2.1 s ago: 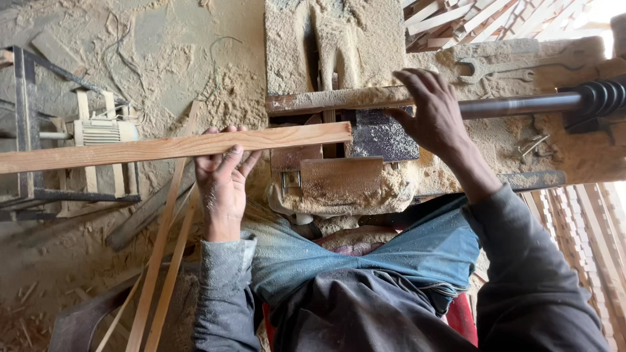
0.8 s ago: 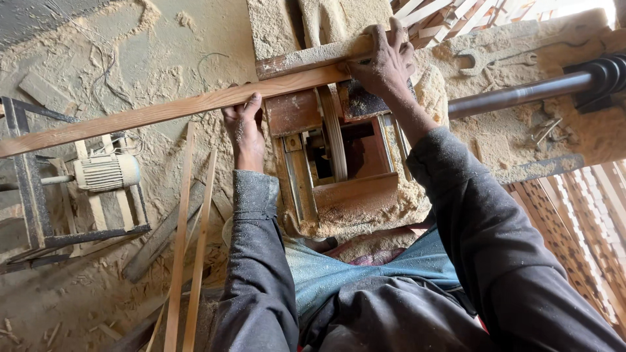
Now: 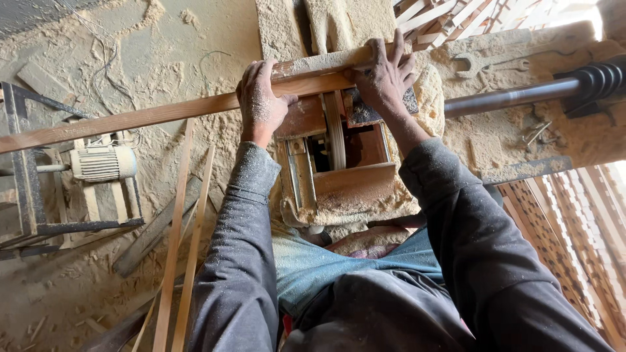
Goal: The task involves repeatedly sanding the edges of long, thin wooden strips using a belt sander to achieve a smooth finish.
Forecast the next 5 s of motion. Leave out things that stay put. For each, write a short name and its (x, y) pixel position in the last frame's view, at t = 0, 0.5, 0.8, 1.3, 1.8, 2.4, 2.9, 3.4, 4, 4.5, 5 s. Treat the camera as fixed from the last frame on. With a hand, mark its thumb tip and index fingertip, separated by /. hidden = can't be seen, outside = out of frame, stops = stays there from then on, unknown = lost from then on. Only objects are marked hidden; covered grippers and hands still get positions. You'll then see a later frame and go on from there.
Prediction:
long thin wooden strip: (147, 116) (146, 134) (150, 148) (151, 111) (158, 103) (164, 95) (164, 116) (162, 137) (172, 137) (175, 141) (171, 115)
sawdust-covered sliding carriage with wooden fence: (337, 62) (339, 78) (343, 93) (330, 59) (332, 48) (332, 45) (336, 64) (343, 83) (343, 88) (343, 90) (335, 64)
left hand: (296, 97)/(275, 61) (299, 114)/(280, 81) (299, 126)/(282, 94) (257, 103)/(234, 76) (232, 94)/(232, 77) (295, 81)/(263, 34) (310, 96)/(288, 64) (313, 114)/(292, 83) (313, 119)/(292, 87) (315, 121)/(295, 90) (307, 93)/(286, 63)
right hand: (348, 77)/(369, 43) (351, 92)/(371, 62) (363, 107)/(377, 75) (367, 72)/(374, 40) (356, 54)/(381, 23) (368, 51)/(384, 32) (372, 71)/(387, 49) (376, 90)/(397, 66) (385, 85)/(399, 73) (381, 89)/(401, 75) (374, 72)/(391, 49)

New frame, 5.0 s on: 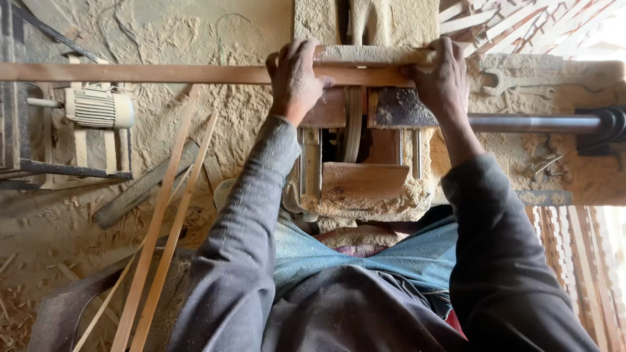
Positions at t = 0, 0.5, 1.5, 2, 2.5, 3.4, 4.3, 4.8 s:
long thin wooden strip: (186, 74) (165, 59) (191, 58) (209, 56) (199, 60) (178, 62) (207, 56) (210, 79)
sawdust-covered sliding carriage with wooden fence: (366, 56) (364, 40) (364, 41) (370, 41) (365, 45) (368, 41) (370, 40) (372, 61)
left hand: (331, 79)/(315, 44) (211, 126)/(240, 69) unknown
right hand: (403, 72)/(426, 52) (401, 57)/(426, 35) (396, 56)/(429, 33) (402, 55)/(433, 34) (398, 57)/(428, 37) (404, 55)/(438, 35) (419, 54)/(440, 55) (421, 74)/(443, 78)

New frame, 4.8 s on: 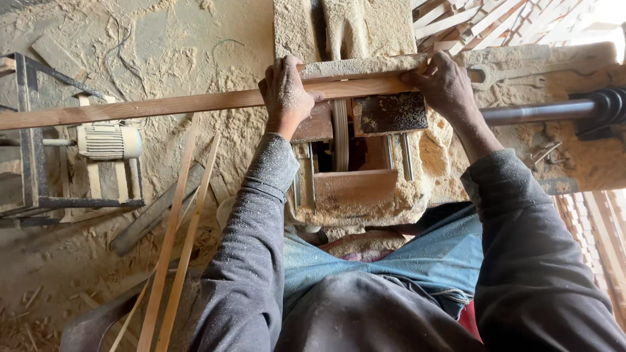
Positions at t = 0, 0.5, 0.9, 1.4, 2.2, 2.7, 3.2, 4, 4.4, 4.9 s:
long thin wooden strip: (201, 103) (202, 120) (204, 146) (211, 89) (225, 101) (225, 116) (227, 146) (251, 88) (264, 99) (262, 114)
sawdust-covered sliding carriage with wooden fence: (354, 67) (354, 84) (356, 113) (353, 54) (354, 70) (355, 85) (357, 117) (354, 57) (353, 70) (353, 85)
left hand: (323, 97)/(300, 66) (323, 113)/(301, 83) (327, 140)/(304, 109) (329, 80)/(298, 41) (318, 104)/(303, 71) (319, 117)/(305, 83) (324, 146)/(306, 109) (316, 90)/(299, 50) (317, 104)/(303, 69) (319, 117)/(304, 82)
right hand: (403, 74)/(426, 76) (404, 91)/(429, 94) (414, 120)/(434, 120) (410, 59)/(430, 62) (395, 79)/(422, 77) (399, 93)/(425, 94) (405, 123)/(423, 110) (430, 63)/(447, 41) (394, 80)/(420, 77) (396, 96)/(418, 85)

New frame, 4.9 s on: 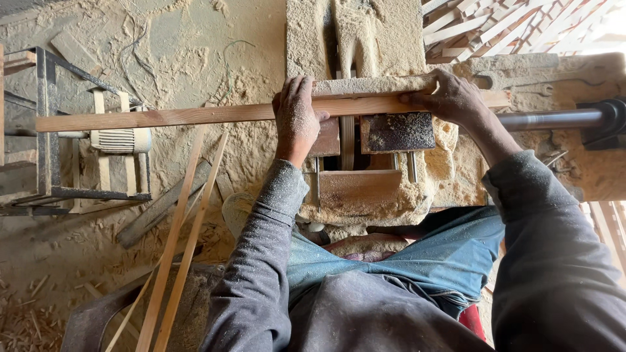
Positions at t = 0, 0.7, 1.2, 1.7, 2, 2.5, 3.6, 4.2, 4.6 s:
long thin wooden strip: (272, 111) (271, 137) (306, 84) (305, 93) (306, 102) (304, 122) (338, 81) (336, 102) (335, 116)
sawdust-covered sliding carriage with wooden fence: (362, 86) (365, 114) (363, 60) (362, 68) (362, 79) (365, 99) (365, 59) (363, 80) (362, 96)
left hand: (328, 116)/(314, 82) (329, 139)/(315, 105) (324, 90)/(310, 47) (324, 98)/(312, 61) (324, 109)/(313, 74) (328, 128)/(315, 92) (323, 90)/(309, 50) (325, 111)/(313, 74) (327, 124)/(314, 87)
right hand: (404, 98)/(426, 89) (415, 123)/(427, 99) (433, 71)/(469, 28) (400, 79)/(425, 77) (401, 86)/(428, 87) (414, 108)/(430, 101) (426, 72)/(448, 47) (400, 88)/(428, 90) (407, 103)/(424, 95)

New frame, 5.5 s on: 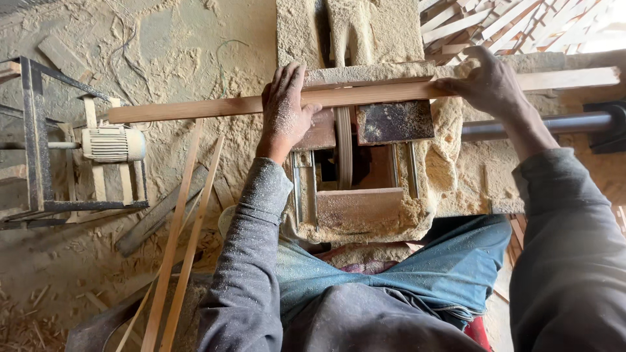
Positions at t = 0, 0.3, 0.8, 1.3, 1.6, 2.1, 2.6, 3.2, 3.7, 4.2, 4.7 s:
long thin wooden strip: (362, 95) (367, 94) (366, 111) (365, 133) (367, 145) (389, 90) (391, 97) (398, 116) (393, 143) (411, 86) (418, 90)
sawdust-covered sliding carriage with wooden fence: (359, 74) (358, 75) (360, 90) (360, 114) (361, 127) (358, 71) (359, 78) (360, 99) (362, 127) (359, 70) (359, 75)
left hand: (318, 106)/(303, 64) (321, 108)/(307, 70) (320, 122)/(308, 86) (322, 144)/(309, 108) (324, 154)/(311, 120) (319, 103)/(302, 60) (321, 110)/(304, 71) (322, 129)/(307, 93) (327, 156)/(311, 121) (324, 103)/(303, 59) (317, 104)/(304, 64)
right hand: (437, 84)/(466, 51) (409, 89)/(426, 81) (407, 100)/(432, 98) (410, 123)/(427, 107) (423, 133)/(431, 112) (440, 83)/(468, 47) (400, 90)/(426, 88) (402, 112)/(429, 111) (407, 135)/(427, 111) (425, 81)/(466, 35) (400, 85)/(432, 77)

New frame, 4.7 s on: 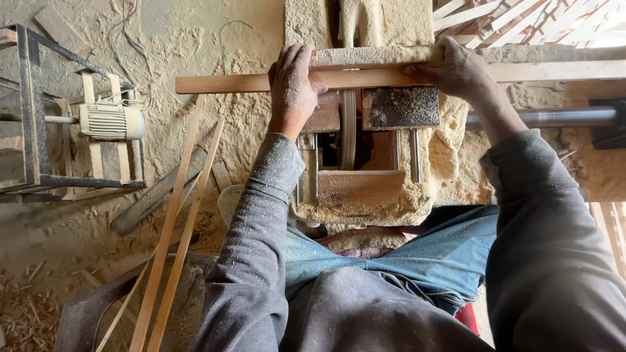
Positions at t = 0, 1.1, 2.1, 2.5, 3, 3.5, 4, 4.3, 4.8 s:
long thin wooden strip: (425, 75) (431, 113) (437, 73) (442, 72) (448, 73) (448, 80) (452, 96) (451, 104) (450, 132)
sawdust-covered sliding carriage with wooden fence: (366, 57) (365, 94) (363, 55) (364, 54) (362, 57) (362, 61) (362, 76) (361, 84) (364, 112)
left hand: (322, 86)/(311, 42) (329, 122)/(315, 83) (323, 87)/(308, 41) (323, 85)/(309, 41) (325, 89)/(311, 45) (322, 91)/(307, 46) (323, 107)/(311, 66) (322, 115)/(312, 80) (328, 140)/(314, 103)
right hand: (408, 69)/(440, 63) (414, 102)/(433, 92) (441, 70)/(478, 26) (403, 64)/(435, 61) (402, 70)/(435, 50) (404, 75)/(436, 60) (404, 91)/(441, 62) (402, 93)/(437, 91) (413, 124)/(438, 106)

